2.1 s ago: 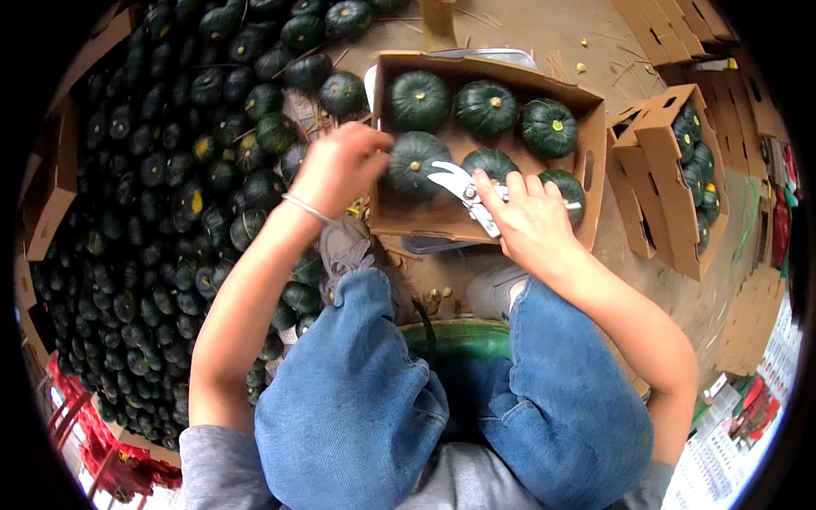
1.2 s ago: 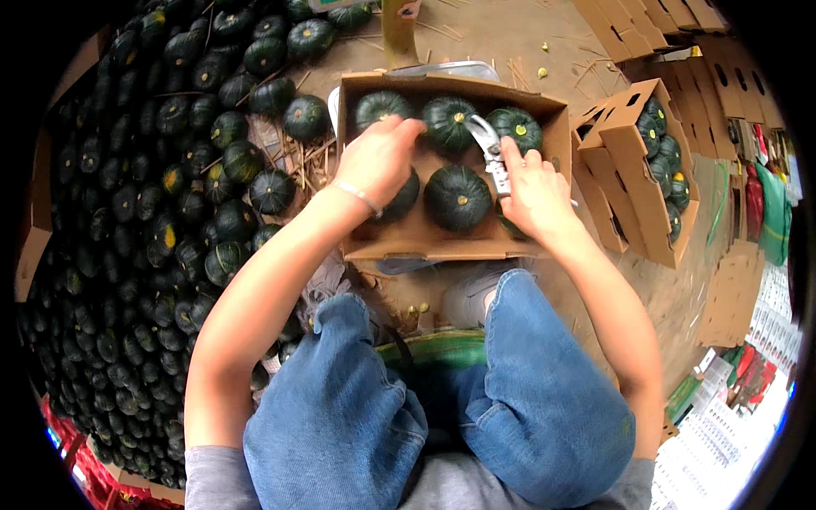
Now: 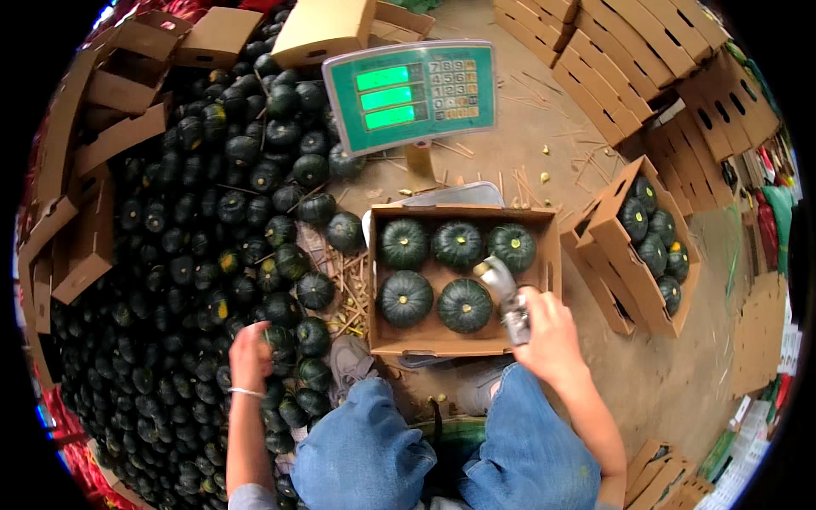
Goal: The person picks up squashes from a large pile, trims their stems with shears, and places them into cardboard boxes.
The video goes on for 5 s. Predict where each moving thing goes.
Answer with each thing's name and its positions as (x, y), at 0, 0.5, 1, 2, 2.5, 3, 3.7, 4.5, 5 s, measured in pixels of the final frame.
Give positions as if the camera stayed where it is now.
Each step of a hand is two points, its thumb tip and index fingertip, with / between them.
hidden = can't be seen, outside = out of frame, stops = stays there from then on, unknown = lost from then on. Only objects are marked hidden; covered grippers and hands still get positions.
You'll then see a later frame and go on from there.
metal pruning shears: (507, 302) (410, 357) (545, 271) (604, 254) (642, 242) (443, 164) (564, 229) (366, 292) (255, 300)
cardboard box of squashes: (462, 280) (462, 280) (460, 269) (646, 207) stops
open brown cardboard box: (83, 236) (83, 236) (83, 236) (83, 236) (78, 250) (104, 369) (438, 295) (402, 302) (402, 302)
dark green squash: hidden hidden hidden hidden hidden hidden hidden (261, 387) (289, 365)
left hand: (255, 326)/(269, 328) (340, 342)/(338, 365) (374, 313)/(362, 284) (433, 283)/(435, 260) (117, 226)/(98, 221) (96, 388)/(97, 373) (403, 345)/(405, 333) (238, 391)/(251, 361) (276, 374)/(284, 349)
right hand: (515, 332)/(520, 294) (469, 365)/(449, 331) (530, 282)/(544, 263) unknown

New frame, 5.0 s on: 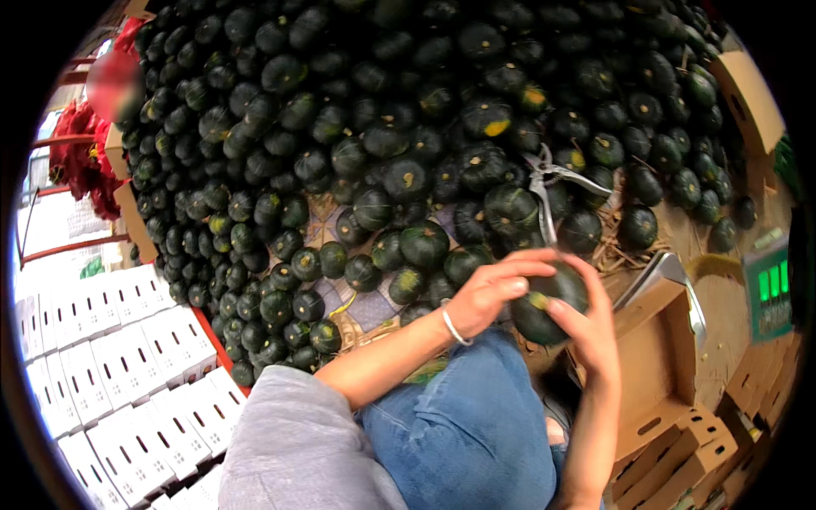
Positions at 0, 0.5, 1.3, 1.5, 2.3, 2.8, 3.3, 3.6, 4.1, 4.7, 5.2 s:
dark green squash: (548, 303) (664, 323) (655, 322) stops
dark green squash: hidden hidden (276, 148) (269, 155) (639, 340) (632, 353) (615, 353) stops
dark green squash: hidden hidden (261, 115) (261, 115) (245, 107) (266, 187) (541, 302) (679, 379) hidden hidden hidden
dark green squash: hidden hidden hidden hidden hidden hidden hidden hidden (265, 198) (644, 299) (643, 351)
dark green squash: hidden hidden hidden hidden hidden hidden hidden hidden hidden (260, 134) (244, 182)
left hand: (517, 286)/(541, 267) (405, 207)/(389, 177) (293, 151)/(262, 153) (284, 153)/(263, 149) (257, 114)/(229, 104) (255, 193)/(277, 170) (517, 285)/(531, 266) (271, 196)/(239, 186) (245, 215)/(278, 174) (288, 132)/(250, 131) (225, 201)/(243, 175)
right hand: (555, 305)/(568, 262) (678, 323)/(683, 314) (703, 342)/(711, 329) (689, 346)/(693, 338) (669, 325)/(646, 321) (641, 356)/(658, 344) (534, 319)/(588, 274) (687, 368)/(691, 367) (665, 285)/(670, 269) (683, 283)/(654, 267) (670, 306)/(646, 287)

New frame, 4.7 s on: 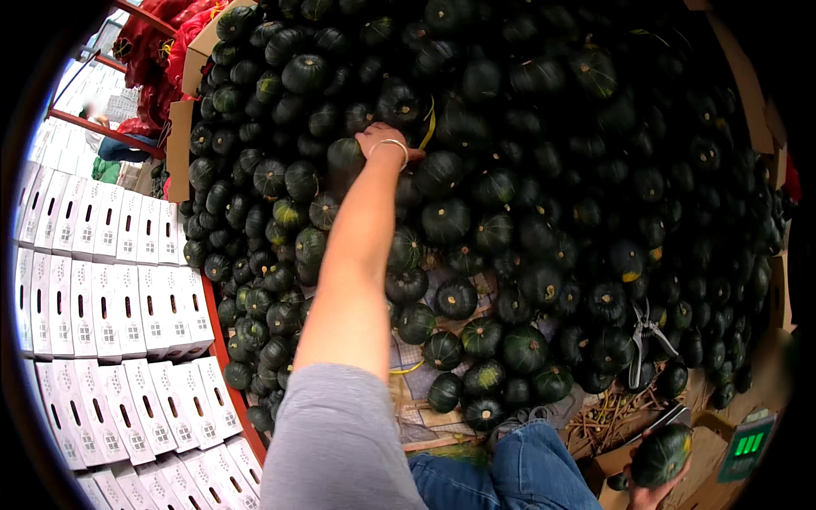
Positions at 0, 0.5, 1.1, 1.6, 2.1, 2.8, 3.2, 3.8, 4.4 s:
dark green squash: (660, 455) (638, 489) outside hidden hidden outside stops
dark green squash: (386, 138) (367, 191) (533, 449) (601, 476) (649, 487) (652, 509) outside outside outside
dark green squash: hidden hidden hidden hidden (365, 187) (400, 344) (418, 355) (485, 346) hidden
left hand: (420, 156)/(376, 126) (330, 200)/(363, 181) (537, 439)/(583, 434) (577, 487)/(597, 468) (397, 243)/(383, 200) (368, 319)/(401, 307) (411, 321)/(418, 313) (478, 346)/(495, 311) (551, 173)/(525, 132)
right hand: (689, 451)/(673, 432) (677, 466)/(664, 446) outside/(631, 509) (598, 491)/(625, 444) (656, 497)/(659, 475) outside/(663, 495) outside/(668, 498) outside outside

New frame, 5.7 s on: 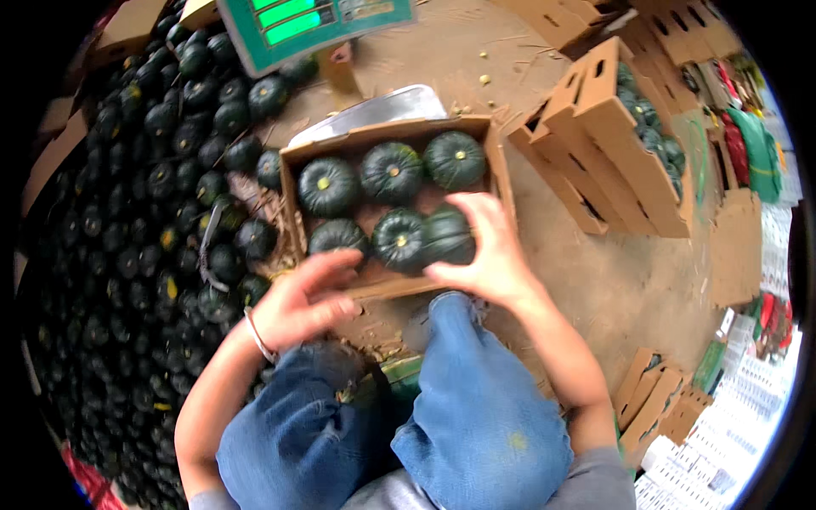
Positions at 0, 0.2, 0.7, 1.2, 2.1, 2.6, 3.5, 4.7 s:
metal pruning shears: (210, 245) (210, 245) (222, 235) (220, 231) (190, 222) (437, 237) (384, 246) (513, 238)
dark green squash: (447, 237) (490, 228) stops
left hand: (344, 297)/(349, 248) (255, 251)/(254, 242) (239, 258)/(223, 272) (220, 240)/(243, 236) (226, 263)/(226, 259) (433, 299)/(421, 243) (358, 253)/(340, 235) (487, 212)/(488, 205)
right hand: (438, 271)/(455, 198) (500, 244)/(504, 208) (543, 228)/(545, 206) (417, 225)/(409, 199) (418, 244)/(412, 213) (419, 224)/(432, 192) (420, 245)/(396, 224) (533, 259)/(533, 231)

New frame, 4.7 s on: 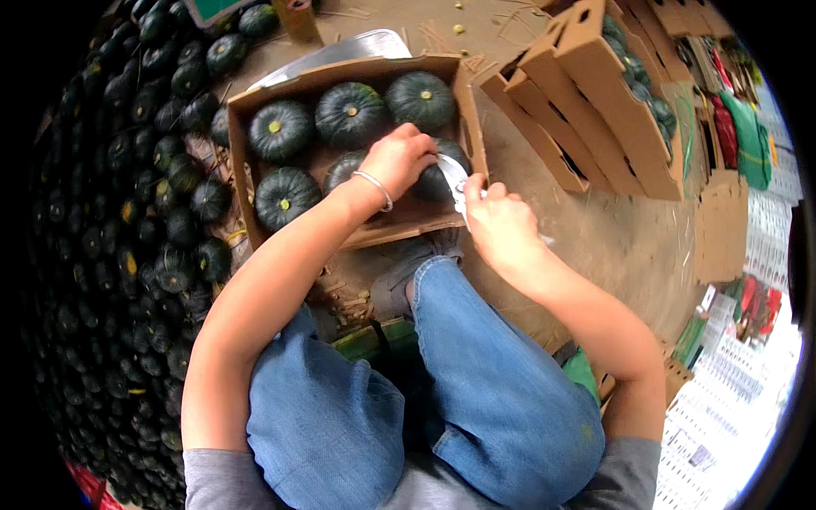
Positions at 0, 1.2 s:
metal pruning shears: (459, 185) (456, 125)
left hand: (430, 159)/(431, 152) (417, 119)/(399, 84)
right hand: (484, 209)/(483, 178) (481, 147)/(474, 110)

